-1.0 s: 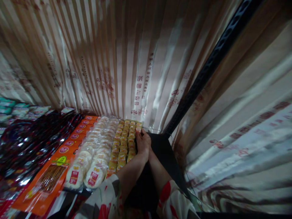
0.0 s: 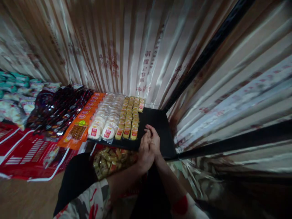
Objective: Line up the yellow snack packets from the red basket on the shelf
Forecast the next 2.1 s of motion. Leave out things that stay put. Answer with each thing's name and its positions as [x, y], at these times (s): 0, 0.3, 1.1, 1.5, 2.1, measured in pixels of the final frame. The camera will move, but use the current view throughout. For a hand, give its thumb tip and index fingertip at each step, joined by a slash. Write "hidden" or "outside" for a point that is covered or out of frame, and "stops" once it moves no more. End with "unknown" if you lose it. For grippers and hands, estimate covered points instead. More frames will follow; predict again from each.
right hand: [148, 133]/[146, 127] [137, 171]/[135, 164] [135, 156]/[131, 153] [138, 161]/[135, 160] [148, 145]/[148, 140]

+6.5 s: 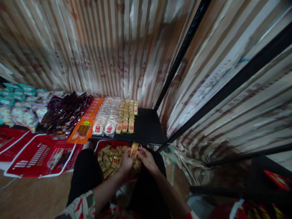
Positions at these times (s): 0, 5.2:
yellow snack packet: [134, 150] [136, 113]
right hand: [136, 151]/[136, 149] [130, 151]/[129, 149]

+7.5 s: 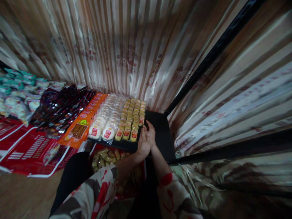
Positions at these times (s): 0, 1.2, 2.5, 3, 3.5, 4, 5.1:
yellow snack packet: hidden hidden [145, 144] [144, 126] [142, 124] stops
left hand: [148, 134]/[145, 127] [108, 161]/[111, 157] [142, 155]/[141, 140] [147, 140]/[144, 132] unknown
right hand: [144, 126]/[146, 122] [118, 163]/[115, 156] [146, 146]/[146, 142] [144, 128]/[145, 126] [142, 128]/[143, 122] [144, 130]/[146, 124] [119, 179]/[114, 171]

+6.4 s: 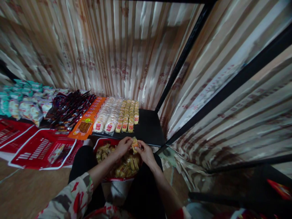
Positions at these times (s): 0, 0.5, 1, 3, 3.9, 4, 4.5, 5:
yellow snack packet: [135, 145] [141, 125] [137, 121] [136, 123] [136, 123] [136, 123] hidden hidden
yellow snack packet: hidden hidden hidden [123, 166] [137, 141] [139, 134] [138, 125] [137, 124]
left hand: [132, 140]/[133, 142] [140, 133]/[141, 128] [140, 130]/[137, 125] unknown
right hand: [136, 147]/[134, 142] [141, 127]/[141, 125] [138, 123]/[139, 120] [127, 167]/[123, 161] [138, 142]/[137, 140] [140, 135]/[139, 133] [138, 126]/[138, 126] [138, 127]/[138, 123]

